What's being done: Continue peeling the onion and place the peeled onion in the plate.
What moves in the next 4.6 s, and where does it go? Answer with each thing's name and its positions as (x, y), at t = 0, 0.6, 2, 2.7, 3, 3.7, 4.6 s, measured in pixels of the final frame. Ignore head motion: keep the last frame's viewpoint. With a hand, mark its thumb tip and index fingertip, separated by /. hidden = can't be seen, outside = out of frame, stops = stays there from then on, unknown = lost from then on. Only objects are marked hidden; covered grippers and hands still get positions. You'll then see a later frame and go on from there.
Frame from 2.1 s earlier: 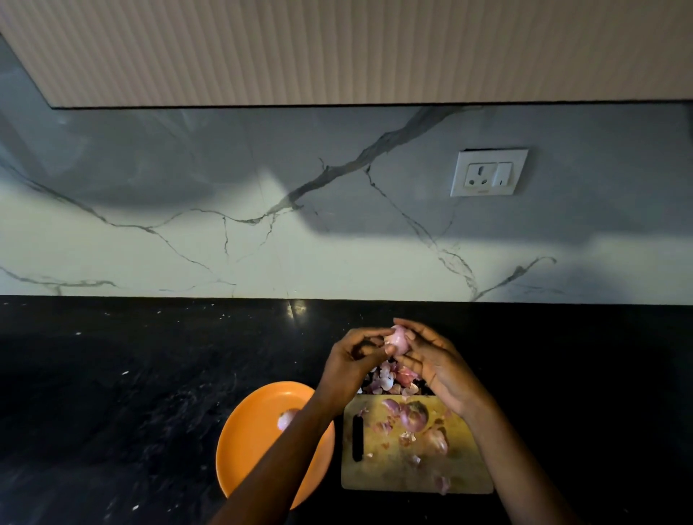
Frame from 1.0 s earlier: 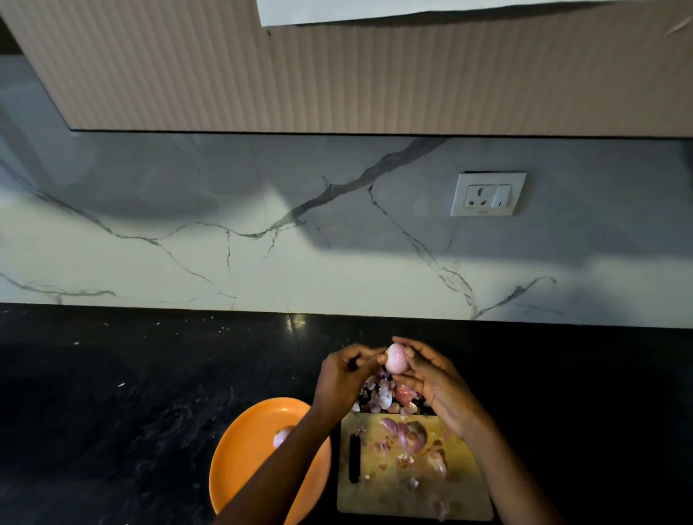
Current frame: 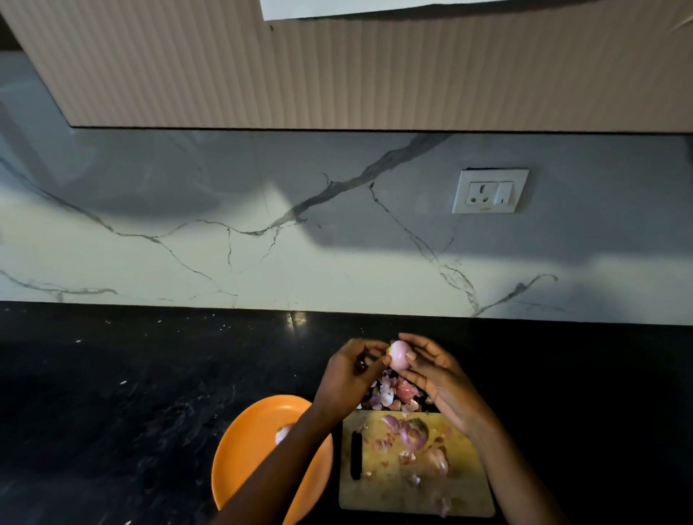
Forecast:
left hand: (385, 359)/(387, 348) (382, 375)/(379, 371) (384, 366)/(382, 368) (368, 357)/(367, 369) (379, 352)/(386, 346) (384, 365)/(382, 362) (381, 355)/(382, 355)
right hand: (407, 355)/(399, 337) (400, 366)/(393, 347) (410, 354)/(395, 346) (412, 351)/(400, 341) (409, 360)/(404, 337) (396, 370)/(395, 342) (397, 364)/(395, 337)

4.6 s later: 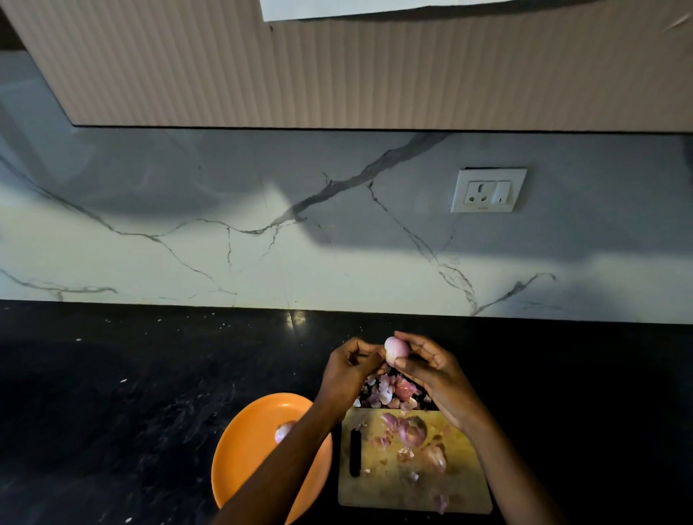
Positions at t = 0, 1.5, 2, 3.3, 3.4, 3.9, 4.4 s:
left hand: (380, 353)/(381, 353) (381, 358)/(377, 359) (368, 362)/(375, 344) (369, 373)/(364, 358) (368, 360)/(371, 359) (386, 351)/(398, 355) (401, 358)/(400, 349)
right hand: (396, 362)/(394, 336) (395, 352)/(392, 338) (408, 348)/(403, 336) (393, 369)/(406, 341) (396, 371)/(408, 347) (405, 346)/(399, 341) (413, 344)/(406, 344)

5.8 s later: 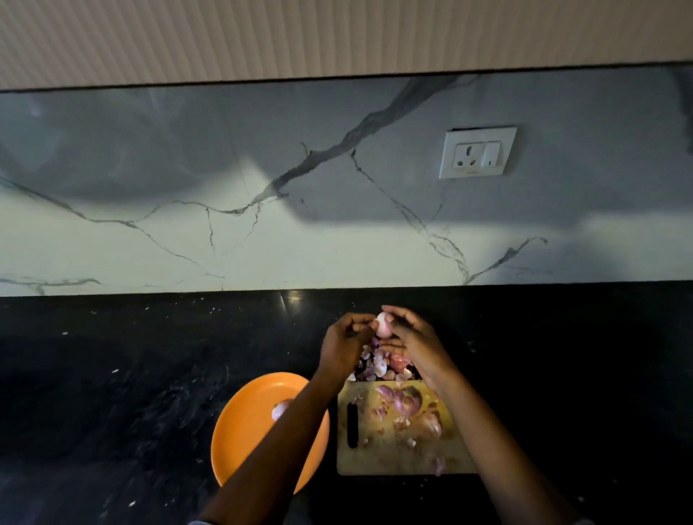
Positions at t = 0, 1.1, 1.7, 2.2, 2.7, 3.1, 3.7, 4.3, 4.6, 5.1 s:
pale pink peeled onion: (384, 325) (397, 331) (392, 346) (310, 399) (249, 440) (261, 437) stops
reddish onion with skin: (407, 401) (407, 401) (407, 401) (407, 401) (407, 401) (407, 401) (408, 401) (378, 350) (365, 336) (366, 337)
left hand: (372, 326)/(374, 321) (354, 334)/(363, 345) (363, 355)/(366, 356) (274, 391)/(272, 395) (207, 443)/(210, 446) (247, 407)/(251, 408) (379, 376)/(378, 381) (379, 349)/(376, 343) (356, 325)/(371, 336) (359, 322)/(380, 344)
right hand: (385, 318)/(379, 310) (393, 331)/(398, 318) (379, 352)/(391, 331) (305, 417)/(306, 387) (258, 447)/(247, 427) (286, 409)/(282, 391) (403, 422)/(408, 390) (371, 371)/(371, 334) (374, 348)/(375, 331) (378, 341)/(377, 336)

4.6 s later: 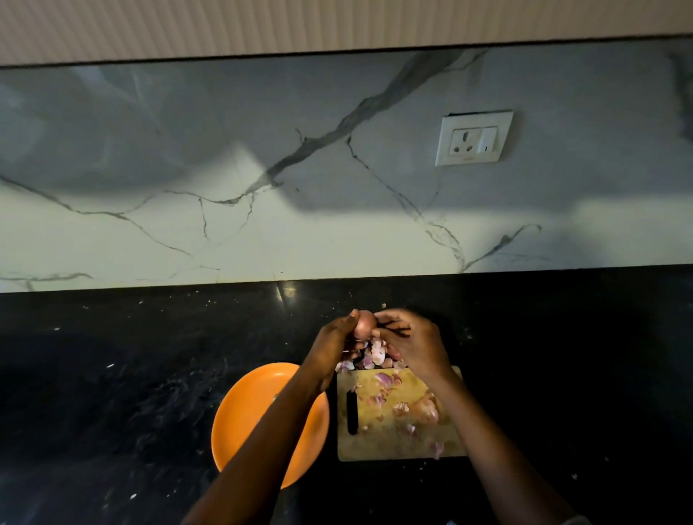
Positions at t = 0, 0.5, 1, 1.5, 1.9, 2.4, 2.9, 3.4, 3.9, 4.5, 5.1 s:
left hand: (355, 313)/(369, 324) (358, 310)/(379, 331) (348, 307)/(371, 324) (357, 307)/(368, 328) (364, 313)/(368, 317) (358, 312)/(359, 327) (360, 316)/(365, 312) (366, 317)/(364, 306) (368, 322)/(361, 304) (355, 310)/(361, 307) (356, 310)/(364, 302)
right hand: (374, 335)/(374, 318) (377, 329)/(376, 323) (391, 309)/(385, 312) (369, 329)/(365, 315) (381, 316)/(377, 314) (365, 333)/(367, 311) (390, 319)/(387, 309) (376, 316)/(373, 309) (408, 299)/(395, 307) (363, 322)/(370, 295) (363, 330)/(372, 296)

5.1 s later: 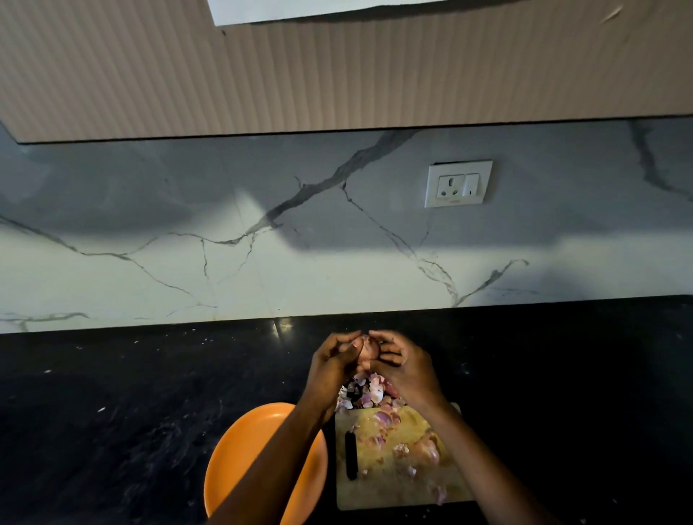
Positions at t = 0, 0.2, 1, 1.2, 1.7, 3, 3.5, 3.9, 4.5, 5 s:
left hand: (353, 348)/(361, 339) (353, 346)/(362, 339) (356, 342)/(359, 333) (351, 344)/(352, 335) (347, 344)/(360, 345) (368, 358)/(362, 341) (362, 360)/(362, 338) (366, 364)/(358, 344) (368, 369)/(364, 352) (359, 357)/(357, 342)
right hand: (360, 367)/(368, 333) (364, 363)/(369, 335) (385, 334)/(382, 326) (387, 350)/(386, 332) (366, 364)/(377, 339) (379, 334)/(373, 344) (375, 350)/(370, 336) (376, 341)/(367, 338) (380, 340)/(373, 349) (389, 343)/(385, 330)

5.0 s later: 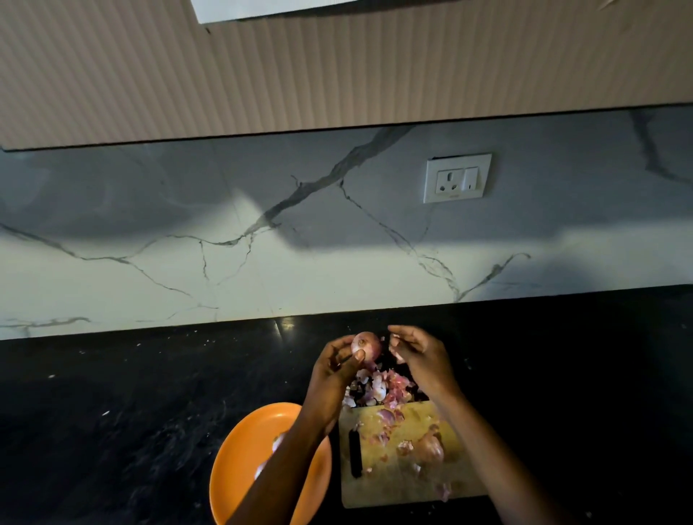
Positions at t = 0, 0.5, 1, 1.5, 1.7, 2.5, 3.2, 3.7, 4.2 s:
left hand: (360, 355)/(358, 341) (360, 353)/(361, 332) (366, 359)/(355, 338) (366, 350)/(362, 336) (361, 347)/(364, 335) (363, 346)/(371, 338) (361, 339)/(370, 335) (357, 330)/(366, 340) (361, 339)/(370, 336)
right hand: (390, 340)/(386, 328) (372, 348)/(367, 331) (376, 341)/(377, 326) (373, 346)/(370, 333) (376, 346)/(375, 335) (391, 329)/(382, 336) (372, 358)/(379, 328) (367, 353)/(368, 323) (376, 343)/(374, 324)

